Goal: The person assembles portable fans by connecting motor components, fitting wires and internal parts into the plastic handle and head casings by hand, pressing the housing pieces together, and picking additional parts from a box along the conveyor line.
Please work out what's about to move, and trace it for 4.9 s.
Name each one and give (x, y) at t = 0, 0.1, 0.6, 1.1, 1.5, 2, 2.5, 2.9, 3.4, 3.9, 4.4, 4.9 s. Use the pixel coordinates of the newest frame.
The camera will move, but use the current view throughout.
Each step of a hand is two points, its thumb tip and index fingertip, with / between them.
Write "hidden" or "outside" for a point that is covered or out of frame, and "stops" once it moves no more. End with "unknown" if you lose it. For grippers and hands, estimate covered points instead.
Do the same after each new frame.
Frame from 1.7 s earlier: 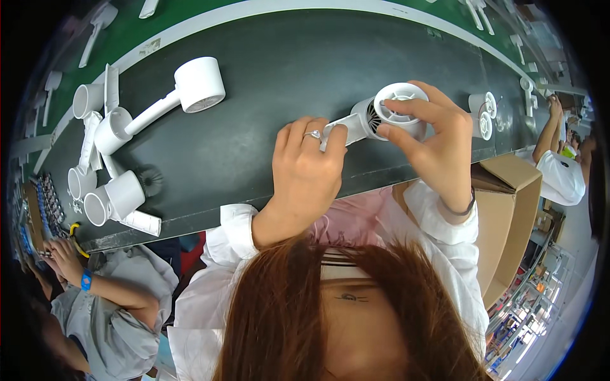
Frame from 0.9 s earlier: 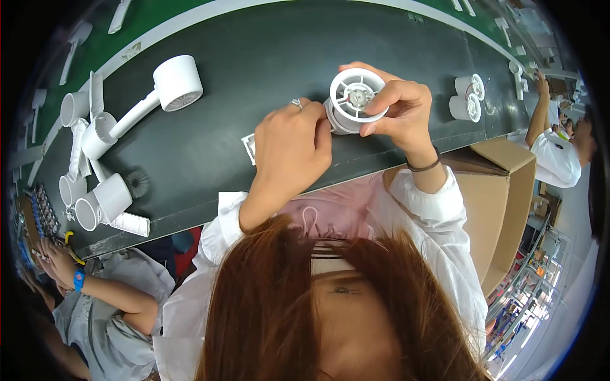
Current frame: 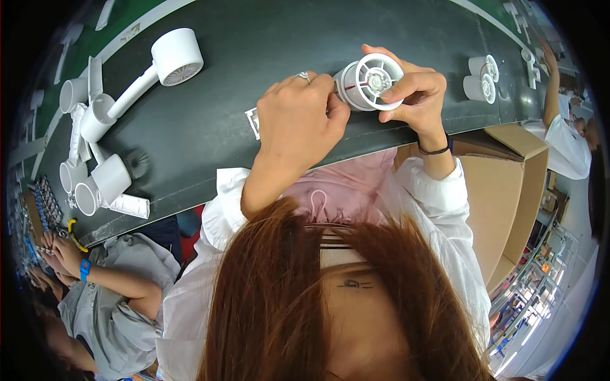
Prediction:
white fan casing with handle: (335, 93) (335, 94) (324, 88) outside outside hidden hidden hidden hidden hidden hidden hidden
round white fan motor insert: (374, 82) (374, 84) (362, 75) outside outside hidden hidden hidden hidden hidden hidden hidden
white fan casing with handle: (158, 70) (158, 70) (158, 70) (158, 70) (158, 70) (165, 72) (200, 28) (243, 89) (272, 79) (303, 70) (319, 56) (319, 56)
round white fan motor insert: hidden hidden hidden outside outside outside outside outside (342, 27) (366, 30) (385, 46) (392, 76)
left hand: (331, 99)/(322, 102) (331, 100)/(322, 102) (302, 108)/(299, 108) (266, 43)/(259, 42) (285, 17)/outside (176, 77)/(144, 29) (195, 47)/(200, 33) (227, 59)/(239, 89) (268, 86)/(286, 48) (275, 96)/(314, 58) (345, 50)/(345, 31) (342, 70)/(350, 103)
right hand: (375, 126)/(385, 98) (376, 127)/(385, 100) (377, 106)/(370, 97) (296, 43)/outside outside unknown

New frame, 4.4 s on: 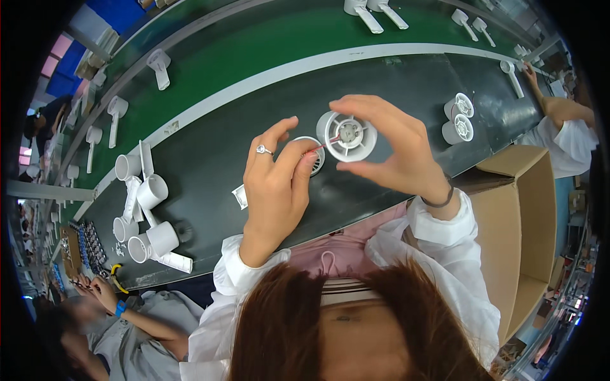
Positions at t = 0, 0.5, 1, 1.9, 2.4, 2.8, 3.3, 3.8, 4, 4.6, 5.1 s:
white fan casing with handle: (301, 160) (301, 160) (301, 160) (293, 167) (296, 164) (296, 171) (297, 167) (300, 174) (297, 170) (292, 166) (253, 140)
round white fan motor insert: (347, 135) (354, 158) (346, 160) (314, 151) (311, 145) (301, 144) (309, 144) (309, 148) (313, 149) (315, 155) (264, 122)
left hand: (309, 154)/(307, 139) (298, 175)/(314, 192) (308, 178)/(306, 188) (296, 181)/(289, 162) (300, 174)/(298, 172) (300, 174)/(295, 172) (299, 170)/(294, 167) (300, 170)/(296, 168) (299, 171)/(295, 169) (278, 172)/(275, 168) (236, 149)/(231, 149)
right hand: (345, 162)/(340, 108) (350, 183)/(345, 155) (343, 191)/(338, 162) (328, 170)/(312, 155) (328, 170)/(309, 153) (311, 165)/(306, 147) (307, 163)/(312, 146) (326, 161)/(323, 153) (326, 161)/(326, 152) (329, 173)/(329, 162) (336, 153)/(328, 139)

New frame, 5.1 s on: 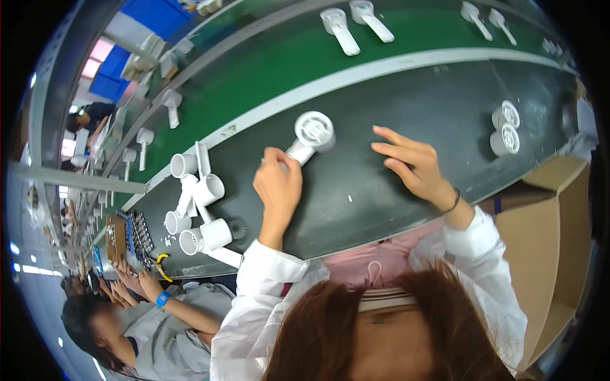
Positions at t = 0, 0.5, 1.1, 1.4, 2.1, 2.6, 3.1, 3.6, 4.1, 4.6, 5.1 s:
white fan casing with handle: (304, 147) (235, 57) (226, 69) stops
round white fan motor insert: (315, 130) (235, 46) (223, 57) stops
white fan casing with handle: (207, 181) (207, 181) (207, 181) (205, 179) (272, 152) (379, 171) (390, 171) stops
round white fan motor insert: (505, 141) (505, 141) (505, 124) (494, 139) (439, 167) (423, 171) (433, 195) (433, 207) (436, 205) (439, 211) (448, 207)
left hand: (287, 155)/(282, 154) (234, 54)/(212, 65) (233, 214)/(221, 193) (203, 205)/(203, 175) (275, 171)/(259, 172) (398, 194)/(382, 181) (415, 203)/(416, 187) (392, 207)/(390, 211) (395, 228)/(387, 231) (396, 221)/(384, 229) (403, 209)/(389, 221)
right hand: (385, 164)/(377, 151) (394, 159)/(389, 143) (493, 121)/(515, 111) (486, 129)/(508, 113) (430, 173)/(440, 138) (422, 190)/(425, 148) (433, 204)/(444, 166) (425, 226)/(439, 182) (422, 235)/(450, 205) (419, 230)/(444, 203) (431, 224)/(445, 207)

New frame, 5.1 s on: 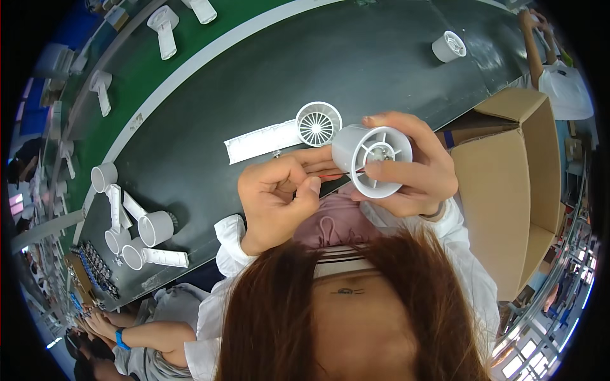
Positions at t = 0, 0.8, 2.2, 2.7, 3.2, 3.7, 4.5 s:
white fan casing with handle: (295, 131) (295, 131) (294, 135) (294, 146) (299, 143) (295, 141) (290, 150)
round white fan motor insert: (376, 160) (359, 134) (311, 119) (310, 126) (322, 118) (322, 128) (318, 132)
left hand: (315, 176)/(302, 194) (304, 150)/(290, 138) (296, 147)/(293, 141) (296, 150)/(291, 146) (297, 147)/(292, 145) (291, 145)/(285, 146) (279, 157)/(277, 157)
right hand: (355, 186)/(364, 167) (349, 150)/(347, 132) (330, 149)/(311, 125) (327, 146)/(324, 123) (336, 139)/(340, 125) (337, 151)/(341, 133) (325, 159)/(348, 138)

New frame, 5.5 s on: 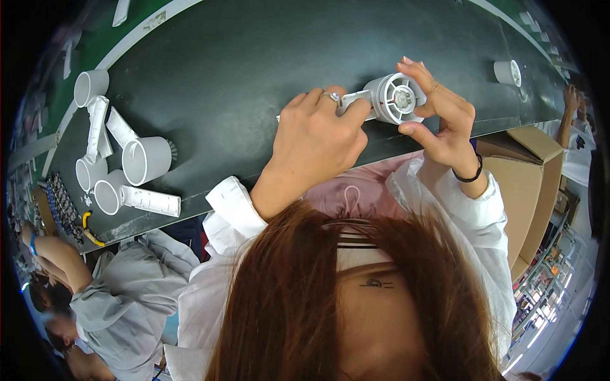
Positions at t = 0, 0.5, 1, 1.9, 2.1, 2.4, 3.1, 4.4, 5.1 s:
round white fan motor insert: (399, 98) (399, 98) (406, 122) (398, 98) (400, 98) (396, 99) (396, 102) hidden hidden
white fan casing with handle: (141, 153) (141, 153) (141, 153) (141, 153) (141, 153) (141, 153) (141, 153) (141, 153) (153, 125)
round white fan motor insert: (508, 72) (508, 72) (508, 72) (508, 72) (508, 72) (508, 72) (508, 72) (508, 72) (462, 47)
left hand: (345, 120)/(353, 109) (351, 124)/(354, 112) (346, 137)/(342, 135) (336, 137)/(334, 128) (338, 136)/(337, 126) (339, 134)/(339, 125) (331, 136)/(338, 126) unknown
right hand: (399, 127)/(428, 117) (400, 125)/(426, 116) (382, 148)/(424, 92) (375, 135)/(396, 72) (375, 130)/(395, 75) (377, 122)/(396, 74) (374, 119)/(394, 78) (444, 36)/(472, 19) (451, 49)/(461, 25)

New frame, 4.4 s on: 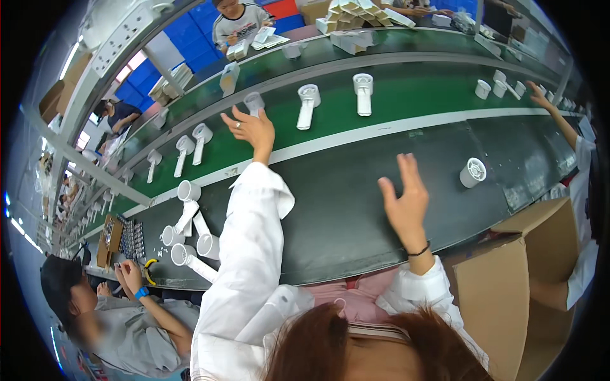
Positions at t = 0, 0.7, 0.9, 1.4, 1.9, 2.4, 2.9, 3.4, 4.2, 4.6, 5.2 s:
white fan casing with handle: (254, 108) (248, 127) stops
round white fan motor insert: (253, 99) (247, 116) stops
white fan casing with handle: (207, 241) (221, 232) (249, 231) (319, 239) (323, 221) (333, 242) (335, 231) (334, 222) stops
round white fan motor insert: (473, 172) (415, 180) (361, 201) (361, 201) (377, 209) (392, 219) (393, 217) (361, 229) (350, 237) stops
left hand: (258, 113)/(230, 111) (236, 248)/(227, 223) (264, 257)/(258, 228) (293, 245)/(309, 221) (304, 231)/(313, 214) (308, 236)/(323, 226) (325, 245)/(325, 218) (338, 243)/(338, 236) (307, 242)/(309, 256) (304, 242)/(306, 255) (311, 240)/(309, 249)
right hand: (385, 181)/(403, 156) (411, 185)/(413, 161) (361, 212)/(354, 185) (364, 210)/(353, 188) (373, 219)/(370, 193) (387, 228)/(386, 203) (386, 228)/(390, 195) (361, 239)/(351, 206) (346, 247)/(344, 227) (350, 249)/(343, 228) (349, 245)/(341, 231)

